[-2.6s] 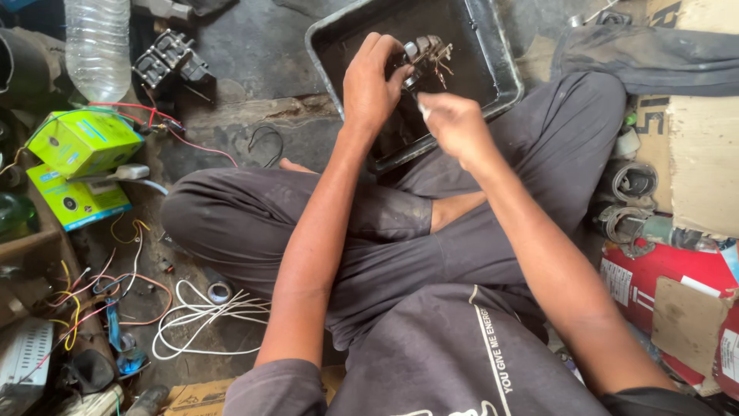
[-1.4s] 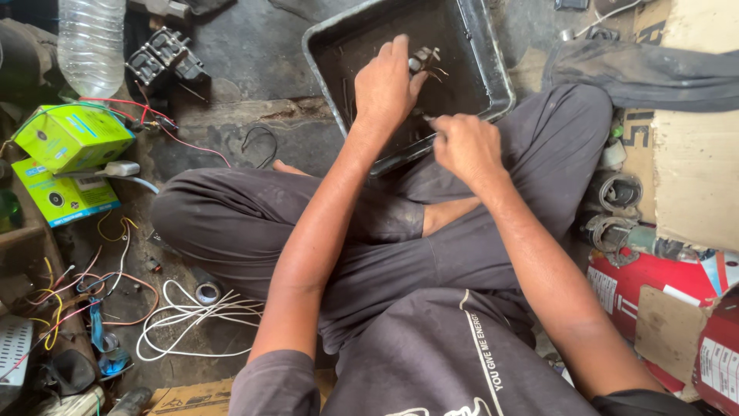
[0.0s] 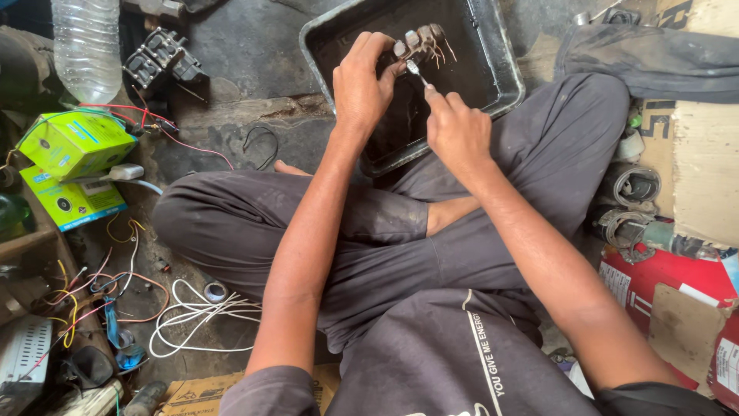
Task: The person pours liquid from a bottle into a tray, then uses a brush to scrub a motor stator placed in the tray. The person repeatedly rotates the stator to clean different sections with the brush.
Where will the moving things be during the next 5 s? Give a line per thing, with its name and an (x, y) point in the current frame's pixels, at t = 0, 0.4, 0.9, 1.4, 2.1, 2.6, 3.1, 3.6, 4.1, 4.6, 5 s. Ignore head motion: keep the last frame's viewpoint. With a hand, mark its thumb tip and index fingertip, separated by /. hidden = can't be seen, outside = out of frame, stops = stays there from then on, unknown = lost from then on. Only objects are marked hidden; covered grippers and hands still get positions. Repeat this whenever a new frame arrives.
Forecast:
ring-shaped motor stator with copper coils: (413, 55) (410, 51) (411, 51) (412, 52) (413, 56) (412, 54) (410, 50) (414, 50) (419, 57) (412, 60) (387, 57)
white toothbrush: (425, 83) (422, 78) (423, 80) (415, 92) (419, 89) (421, 83) (412, 85) (409, 95) (418, 86) (457, 106) (439, 119)
left hand: (402, 63)/(389, 46) (400, 61)/(385, 46) (400, 62)/(386, 46) (399, 64)/(386, 48) (401, 64)/(388, 46) (399, 67)/(386, 50) (397, 63)/(383, 48) (400, 61)/(389, 43) (403, 68)/(392, 48) (400, 89)/(403, 28) (382, 77)/(372, 26)
right hand: (431, 114)/(426, 94) (432, 104)/(427, 87) (431, 113)/(427, 92) (417, 115)/(414, 95) (421, 110)/(414, 92) (427, 114)/(424, 92) (422, 110)/(416, 94) (413, 110)/(409, 96) (424, 100)/(419, 85) (459, 114)/(454, 104) (457, 122)/(445, 112)

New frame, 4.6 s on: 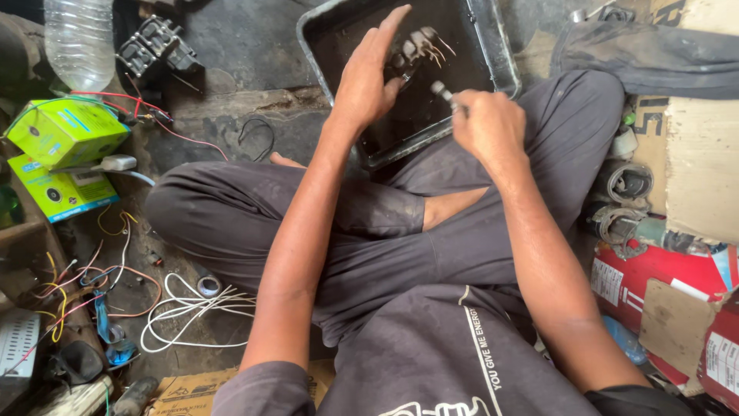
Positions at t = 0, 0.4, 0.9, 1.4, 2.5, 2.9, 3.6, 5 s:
ring-shaped motor stator with copper coils: (410, 54) (385, 52) (396, 27) (410, 47) (407, 40) (413, 48) (409, 35) (415, 42)
white toothbrush: (454, 102) (436, 114) (441, 89) (413, 93) (420, 68) (428, 71) (423, 81) (408, 84)
left hand: (397, 84)/(401, 21) (379, 71)/(369, 19) (389, 57)/outside (382, 73)/(388, 29) (383, 66)/(388, 22) (390, 67)/(397, 25) (387, 60)/(391, 14) (390, 63)/(399, 19)
right hand: (456, 109)/(451, 100) (453, 118)/(442, 108) (455, 104)/(445, 82) (409, 88)/(403, 85) (424, 104)/(421, 82) (435, 101)/(430, 80) (421, 94)/(412, 80) (416, 96)/(414, 79)

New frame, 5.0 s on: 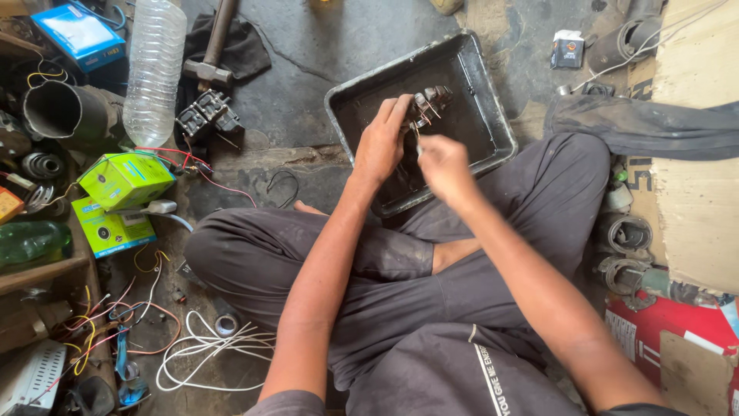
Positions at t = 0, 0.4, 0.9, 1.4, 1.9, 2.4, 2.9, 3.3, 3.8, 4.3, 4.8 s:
ring-shaped motor stator with copper coils: (424, 110) (423, 108) (422, 107) (423, 120) (449, 117) (434, 112) (418, 114) stops
white toothbrush: (418, 143) (443, 116) (441, 122) (455, 165) (448, 165) (440, 162) (441, 145) (419, 150) (421, 144) (433, 145) (425, 144)
left hand: (402, 126)/(410, 92) (402, 128)/(413, 93) (403, 128)/(410, 91) (404, 143)/(417, 103) (442, 129)/(457, 95) (418, 117)/(421, 112) (403, 124)/(401, 104) stops
right hand: (425, 153)/(423, 140) (454, 147)/(449, 123) (446, 152)/(439, 132) (464, 170)/(458, 157) (451, 173)/(442, 161) (451, 173)/(447, 163) (451, 160)/(443, 145) (418, 157)/(413, 147) (420, 147)/(410, 142) (428, 150)/(419, 140) (425, 155)/(416, 144)

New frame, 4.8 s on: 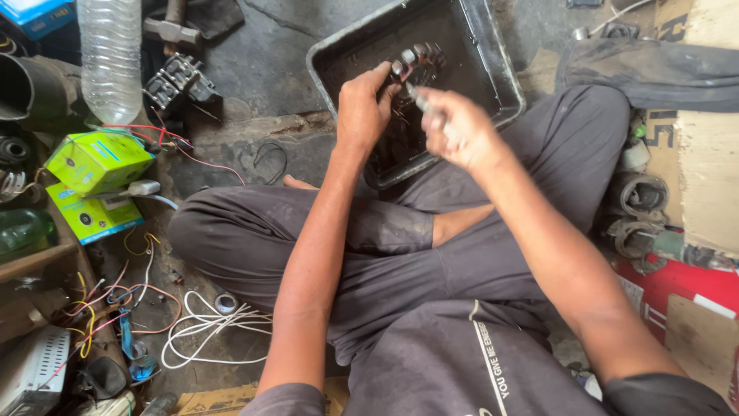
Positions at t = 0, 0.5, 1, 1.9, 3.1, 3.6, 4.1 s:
white toothbrush: (423, 104) (418, 117) (429, 105) (434, 102) (459, 118) (422, 109) (417, 112)
left hand: (395, 86)/(390, 62) (393, 85)/(386, 60) (397, 86)/(391, 61) (404, 84)/(397, 66) (402, 77)/(391, 53) (411, 77)/(399, 49) (407, 77)/(397, 48)
right hand: (423, 116)/(413, 105) (426, 119)/(417, 106) (432, 127)/(426, 106) (440, 123)/(435, 105) (469, 126)/(456, 112) (418, 113)/(417, 100) (427, 113)/(423, 101)

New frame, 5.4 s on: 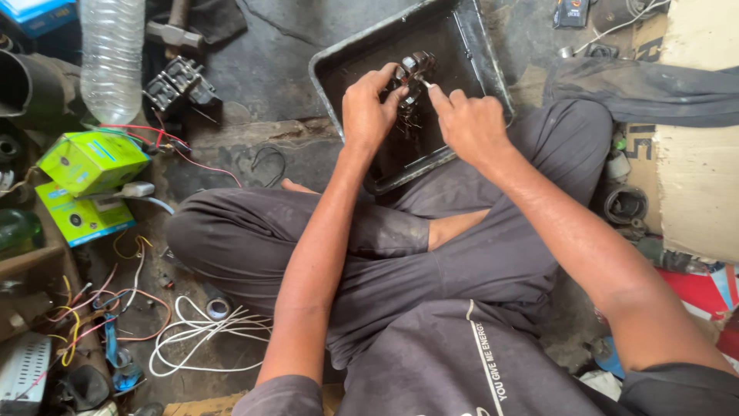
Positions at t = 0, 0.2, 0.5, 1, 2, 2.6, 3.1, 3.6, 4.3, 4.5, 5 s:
white toothbrush: (431, 88) (418, 125) (442, 110) (443, 135) (432, 113) (420, 99) (423, 102) (424, 95) (436, 83) (418, 109) (450, 130)
left hand: (406, 92)/(398, 64) (406, 89)/(398, 63) (399, 87)/(387, 61) (389, 113)/(363, 55) (396, 85)/(388, 64) (397, 84)/(389, 64) (394, 85)/(388, 65) (396, 89)/(391, 65) (398, 84)/(388, 62) (399, 85)/(391, 61) (403, 73)/(377, 60)
right hand: (444, 114)/(435, 89) (423, 131)/(420, 113) (455, 126)/(446, 112) (454, 146)/(442, 134) (429, 116)/(423, 96) (431, 120)/(426, 98) (437, 121)/(427, 100) (439, 117)/(428, 93) (443, 120)/(437, 88) (430, 115)/(427, 92) (457, 143)/(450, 126)

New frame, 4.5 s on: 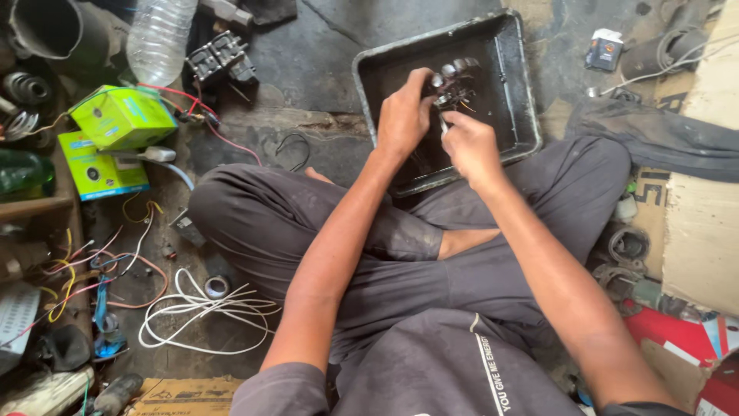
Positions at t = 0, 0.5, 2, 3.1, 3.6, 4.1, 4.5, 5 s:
ring-shaped motor stator with copper coils: (453, 86) (435, 93) (433, 96) (438, 99) (428, 87) stops
white toothbrush: (443, 122) (471, 148) (465, 154) (458, 121) (484, 123) (450, 120) (462, 107) (446, 127)
left hand: (431, 96)/(428, 72) (436, 86)/(412, 69) (421, 104)/(405, 102) (425, 107)/(412, 99) (432, 103)/(426, 100) stops
right hand: (454, 130)/(454, 107) (476, 161)/(472, 143) (471, 161)/(466, 145) (462, 143)/(459, 119) (483, 139)/(480, 123) (449, 144)/(457, 114) (455, 135)/(460, 111) (449, 147)/(449, 132)

